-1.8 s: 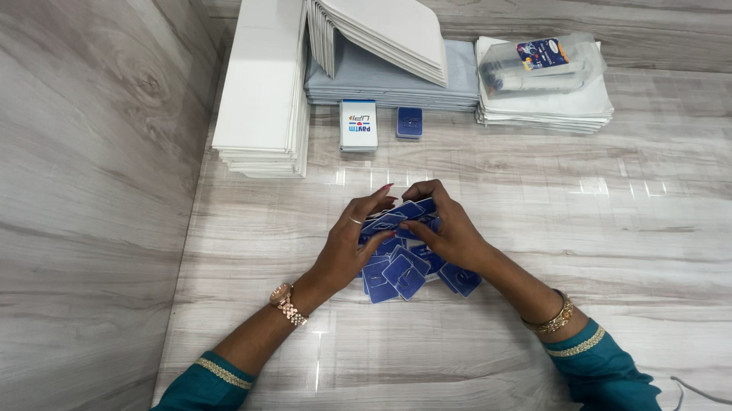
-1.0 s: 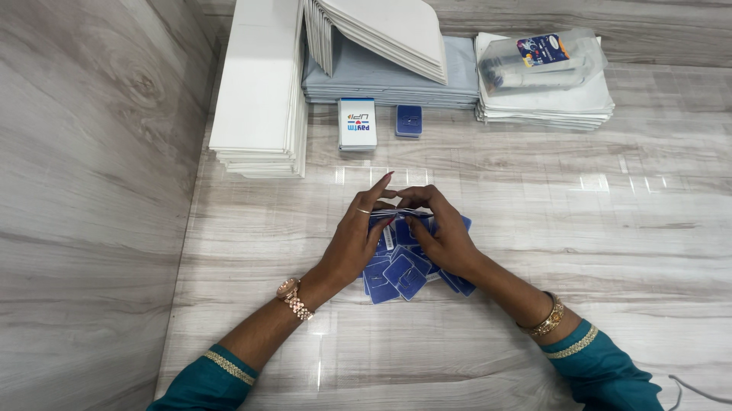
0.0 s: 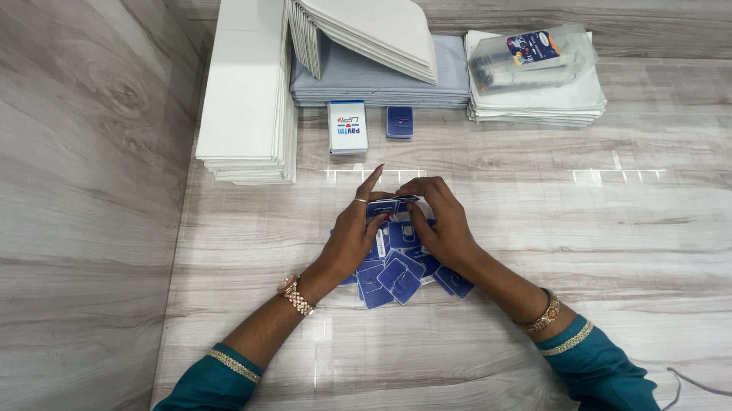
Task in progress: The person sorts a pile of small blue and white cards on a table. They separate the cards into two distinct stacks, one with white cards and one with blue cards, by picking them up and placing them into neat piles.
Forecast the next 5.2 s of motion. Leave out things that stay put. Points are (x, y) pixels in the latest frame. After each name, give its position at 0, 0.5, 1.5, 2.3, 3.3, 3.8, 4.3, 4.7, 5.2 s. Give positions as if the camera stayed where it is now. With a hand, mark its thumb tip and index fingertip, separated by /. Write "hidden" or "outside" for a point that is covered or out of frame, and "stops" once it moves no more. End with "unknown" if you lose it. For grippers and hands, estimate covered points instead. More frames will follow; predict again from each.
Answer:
bunch of blue SIM cards: (392, 205) (391, 207) (390, 208) (394, 209) (390, 225) (391, 231) (398, 212) (415, 110) (406, 113)
left hand: (387, 218)/(380, 167) (384, 219)/(385, 167) (386, 216)/(391, 173) (383, 218)/(386, 164) (382, 223)/(401, 208) (381, 227)/(402, 209) (383, 210)/(407, 195) (412, 153)/(388, 109) (411, 155)/(383, 106)
right hand: (411, 205)/(402, 190) (403, 216)/(397, 194) (407, 211)/(394, 193) (404, 210)/(393, 186) (398, 264)/(394, 189) (398, 258)/(390, 195) (407, 240)/(410, 183) (417, 136)/(424, 91) (410, 136)/(408, 98)

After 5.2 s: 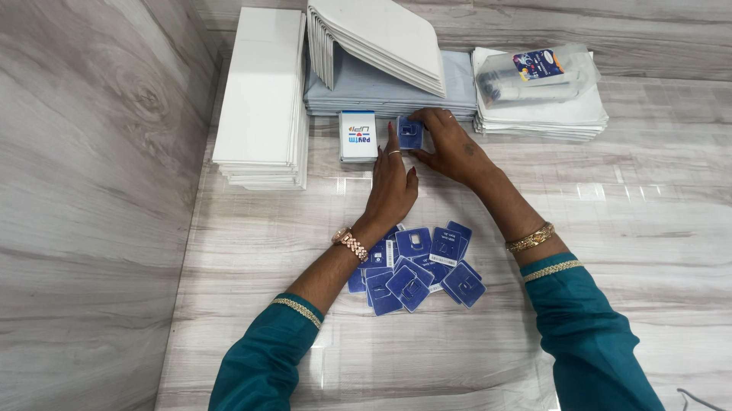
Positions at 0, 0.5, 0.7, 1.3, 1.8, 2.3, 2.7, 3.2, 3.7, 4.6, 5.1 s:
bunch of blue SIM cards: (414, 271) (414, 271) (414, 271) (414, 271) (405, 272) (408, 261) (402, 255) (404, 240) (404, 236) (398, 246) (393, 242)
left hand: (414, 173)/(388, 125) (411, 170)/(390, 123) (409, 171)/(391, 124) (406, 186)/(384, 138) (398, 299)/(362, 230) (401, 295)/(395, 229) (403, 287)/(397, 233) (391, 254)/(396, 219) (391, 249)/(395, 211) (387, 258)/(399, 198) (393, 253)/(394, 197)
right hand: (414, 154)/(412, 118) (413, 152)/(416, 124) (413, 152)/(417, 125) (431, 168)/(445, 135) (426, 292)/(425, 212) (417, 290)/(414, 221) (408, 277)/(406, 238) (416, 248)/(415, 219) (419, 242)/(414, 209) (418, 253)/(403, 209) (405, 249)/(398, 229)

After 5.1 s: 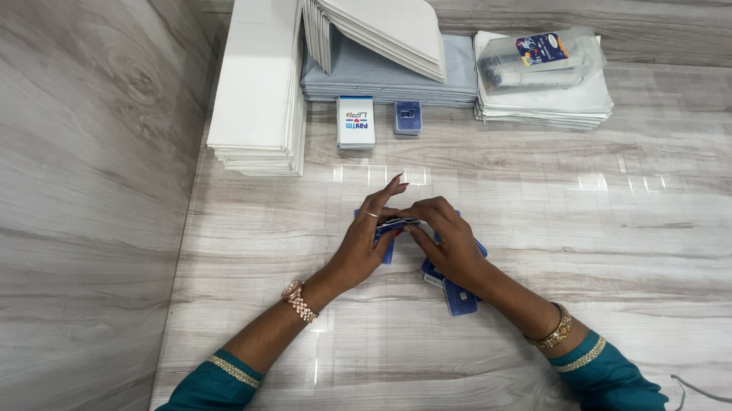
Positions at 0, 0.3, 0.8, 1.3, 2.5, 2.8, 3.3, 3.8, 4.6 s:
bunch of blue SIM cards: (397, 225) (398, 224) (395, 226) (391, 225) (393, 222) (396, 220) (397, 221) (417, 206) (397, 221)
left hand: (397, 235)/(399, 179) (399, 237)/(398, 179) (398, 239)/(399, 184) (395, 236)/(398, 186) (394, 235)/(403, 191) (391, 232)/(401, 185) (385, 243)/(400, 181) (404, 238)/(404, 194) (394, 223)/(415, 204)
right hand: (408, 231)/(402, 211) (423, 216)/(411, 208) (423, 235)/(407, 212) (414, 230)/(416, 219) (422, 227)/(409, 211) (414, 227)/(415, 211) (417, 230)/(402, 210) (423, 212)/(426, 181) (403, 274)/(418, 187)

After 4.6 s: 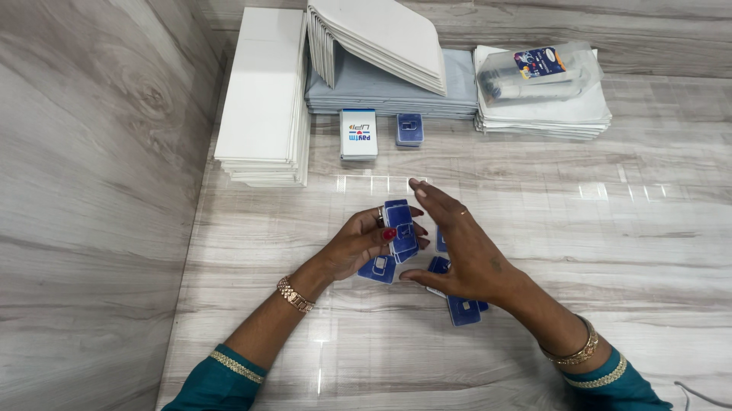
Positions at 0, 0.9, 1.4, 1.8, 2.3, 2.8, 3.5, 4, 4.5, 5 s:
bunch of blue SIM cards: (399, 229) (406, 240) (439, 141) (423, 115) (420, 113) (413, 123) stops
small bunch of blue SIM cards: (439, 268) (439, 268) (439, 268) (439, 268) (439, 268) (439, 268) (418, 242) (415, 227) (412, 217) (394, 251)
blue SIM card: (443, 240) (443, 240) (443, 240) (443, 240) (443, 240) (443, 240) (409, 227) (424, 198) stops
pair of blue SIM cards: (464, 309) (464, 309) (464, 309) (464, 309) (464, 309) (464, 309) (416, 274) (418, 259) (419, 273) (419, 273)
left hand: (395, 231)/(416, 213) (399, 240)/(422, 220) (412, 178)/(400, 141) (425, 159)/(399, 111) (424, 157)/(401, 109) (419, 171)/(398, 124) (408, 256)/(386, 202) (418, 270)/(400, 220) (403, 225)/(404, 217) (390, 269)/(390, 233)
right hand: (405, 282)/(419, 196) (411, 272)/(412, 205) (437, 171)/(445, 123) (427, 138)/(427, 101) (422, 136)/(421, 103) (444, 166)/(444, 131) (423, 261)/(426, 200) (421, 244)/(438, 212) (415, 236)/(423, 209) (418, 280)/(436, 241)

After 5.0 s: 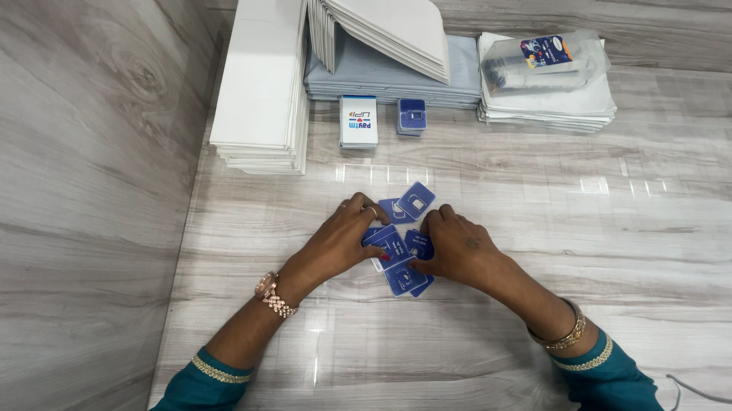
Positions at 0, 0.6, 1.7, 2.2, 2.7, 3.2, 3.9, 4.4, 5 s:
small bunch of blue SIM cards: (388, 244) (391, 242) (396, 224) (402, 216) (403, 205) (395, 197) (395, 201) (413, 203) (397, 220)
blue SIM card: (419, 243) (420, 237) (422, 228) stops
left hand: (385, 261)/(386, 225) (387, 255)/(380, 234) (380, 207)/(396, 210) (391, 216)/(396, 202) (386, 214)/(388, 199) (375, 202)/(382, 182) (385, 205)/(390, 187) (405, 230)/(399, 180) (388, 223)/(410, 211)
right hand: (413, 273)/(432, 234) (416, 250)/(425, 228) (421, 223)/(416, 207) (423, 212)/(425, 204) (434, 203)/(433, 200) (436, 204)/(438, 197) (402, 234)/(407, 218) (432, 210)/(441, 205) (399, 266)/(398, 192)

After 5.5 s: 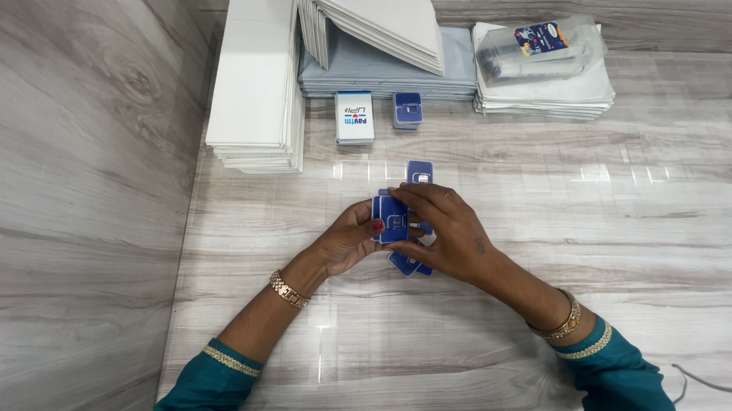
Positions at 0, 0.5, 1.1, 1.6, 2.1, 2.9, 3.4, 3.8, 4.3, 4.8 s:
small bunch of blue SIM cards: (390, 218) (398, 212) (398, 217) (403, 193) (418, 189) (363, 188) (365, 190) (370, 187) (386, 198) (394, 200)
blue SIM card: (420, 174) (420, 174) (420, 174) (420, 174) (420, 174) (419, 177) (429, 216) (416, 217) (417, 267) (418, 259)
blue SIM card: (415, 223) (415, 223) (415, 223) (415, 223) (415, 223) (415, 223) (415, 223) (404, 219) (410, 266) (415, 263)
left hand: (382, 221)/(402, 207) (382, 208)/(404, 205) (385, 221)/(406, 205) (392, 224)/(387, 180) (393, 222)/(386, 173) (359, 182)/(371, 168) (362, 186)/(373, 170) (370, 194)/(372, 172) (386, 200)/(386, 187) (396, 215)/(390, 185)
right hand: (391, 254)/(394, 192) (400, 242)/(405, 185) (407, 249)/(396, 190) (415, 211)/(417, 177) (409, 223)/(419, 173) (418, 195)/(424, 157) (430, 220)/(419, 208) (421, 237)/(423, 203) (434, 271)/(400, 242) (434, 274)/(421, 233)

